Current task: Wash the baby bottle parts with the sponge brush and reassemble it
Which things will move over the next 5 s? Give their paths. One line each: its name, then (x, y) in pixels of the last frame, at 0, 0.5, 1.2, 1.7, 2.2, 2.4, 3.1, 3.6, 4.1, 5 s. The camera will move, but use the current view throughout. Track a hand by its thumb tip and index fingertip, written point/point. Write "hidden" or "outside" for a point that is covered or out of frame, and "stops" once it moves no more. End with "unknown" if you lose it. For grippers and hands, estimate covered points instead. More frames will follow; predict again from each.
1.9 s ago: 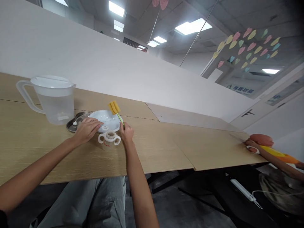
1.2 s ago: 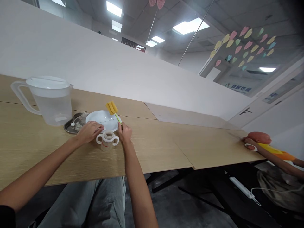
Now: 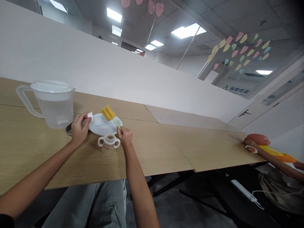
yellow sponge brush with green handle: (113, 118) (106, 126) (106, 128) (105, 127) (105, 128) (105, 127) (109, 121) (108, 124) (113, 119) (115, 119)
white bottle collar ring: (90, 116) (91, 118) (96, 119) (98, 120) (97, 122) (96, 121) (90, 120) (90, 119) (81, 116) (82, 126)
left hand: (90, 118)/(90, 113) (91, 120)/(93, 114) (97, 122)/(88, 108) (98, 124)/(91, 109) (99, 125)/(94, 114) (99, 125)/(94, 116) (95, 123)/(88, 114) (95, 123)/(88, 112) (85, 118)/(78, 107) (84, 129)/(85, 120)
right hand: (117, 127)/(119, 131) (110, 133)/(115, 134) (110, 132)/(116, 136) (111, 132)/(116, 135) (110, 133)/(117, 136) (111, 132)/(116, 135) (115, 128)/(119, 132) (114, 130)/(117, 134) (117, 126)/(120, 131) (119, 127)/(121, 132)

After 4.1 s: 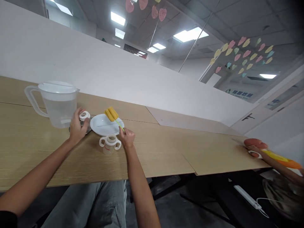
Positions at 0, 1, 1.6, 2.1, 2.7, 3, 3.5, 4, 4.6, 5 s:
yellow sponge brush with green handle: (115, 120) (117, 120) (117, 119) (117, 119) (117, 119) (117, 119) (119, 118) (102, 124) (99, 124) (103, 125)
white bottle collar ring: (85, 116) (85, 126) (85, 127) stops
clear baby bottle with white handles: (110, 143) (110, 143) (110, 143) (110, 143) (110, 143) (111, 143) (96, 125) (85, 117) (93, 121) (89, 119)
left hand: (88, 118)/(82, 107) (86, 129)/(88, 120) (87, 129)/(87, 119) (90, 120)/(88, 113) (113, 148)/(113, 131) (114, 151)/(114, 139) (104, 130)/(98, 119) (89, 118)/(86, 109) (97, 125)/(102, 120) (95, 122)/(96, 114)
right hand: (119, 127)/(122, 132) (121, 127)/(123, 133) (120, 127)/(123, 133) (120, 127)/(123, 132) (120, 127)/(123, 132) (120, 127)/(123, 132) (122, 126)/(123, 128) (112, 132)/(111, 130) (111, 133)/(110, 130) (114, 132)/(114, 130)

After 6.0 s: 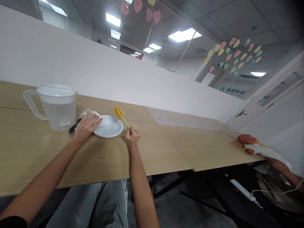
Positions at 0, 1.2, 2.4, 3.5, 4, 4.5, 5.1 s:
clear baby bottle with white handles: (89, 118) (111, 144) (107, 141) stops
clear nipple with straw: (83, 123) (83, 123) (86, 123) (86, 122) (85, 122) (86, 114) (99, 111)
left hand: (94, 124)/(102, 120) (113, 149)/(113, 136) (88, 123)/(88, 123) (89, 123)/(84, 130) (87, 122)/(84, 129) (84, 119)/(85, 116) (93, 123)/(96, 116)
right hand: (130, 127)/(129, 129) (125, 132)/(125, 134) (125, 131)/(124, 134) (127, 126)/(125, 130) (122, 126)/(120, 124) unknown

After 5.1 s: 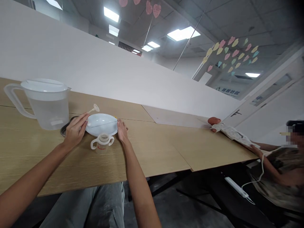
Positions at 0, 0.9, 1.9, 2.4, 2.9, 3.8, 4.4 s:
clear nipple with straw: (94, 109) (94, 118) (96, 128) (96, 129) stops
thin wire straw brush: (104, 124) (106, 126) (112, 125) (103, 129) (101, 137) stops
left hand: (87, 123)/(90, 115) (93, 127)/(94, 125) (96, 130)/(95, 135) (95, 130)/(97, 133) (94, 130)/(97, 132) stops
right hand: (118, 122)/(117, 119) (121, 123)/(119, 123) (127, 122)/(129, 118) (114, 148)/(108, 144) (98, 151)/(98, 151) (97, 150)/(99, 150) (97, 151)/(97, 152)

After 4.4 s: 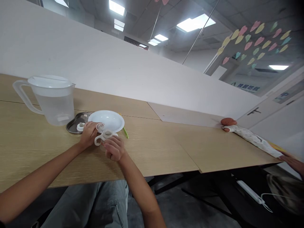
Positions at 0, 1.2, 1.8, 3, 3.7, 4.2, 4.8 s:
right hand: (100, 148)/(100, 149) (94, 140)/(93, 136) (94, 138)/(93, 133) (90, 137)/(90, 139) (94, 133)/(94, 135) (100, 129)/(100, 131) (97, 134)/(98, 134)

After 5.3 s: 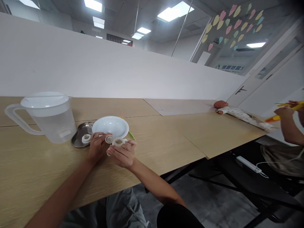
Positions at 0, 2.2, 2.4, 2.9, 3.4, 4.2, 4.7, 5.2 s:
clear nipple with straw: (109, 139) (107, 135) (107, 135) (106, 133) (107, 132) (106, 132) (110, 128) (115, 132)
left hand: (107, 138)/(111, 136) (105, 136)/(109, 138) (106, 136)/(108, 138) (106, 135)/(108, 138) (106, 135)/(109, 137) (106, 136)/(108, 138) (106, 135)/(108, 133) (116, 149)/(116, 136)
right hand: (107, 150)/(107, 152) (147, 137)/(145, 138) (146, 123)/(144, 125) (131, 123)/(133, 124) (131, 126)/(136, 120) (111, 134)/(109, 131) (108, 133)/(108, 131) (113, 131)/(113, 130)

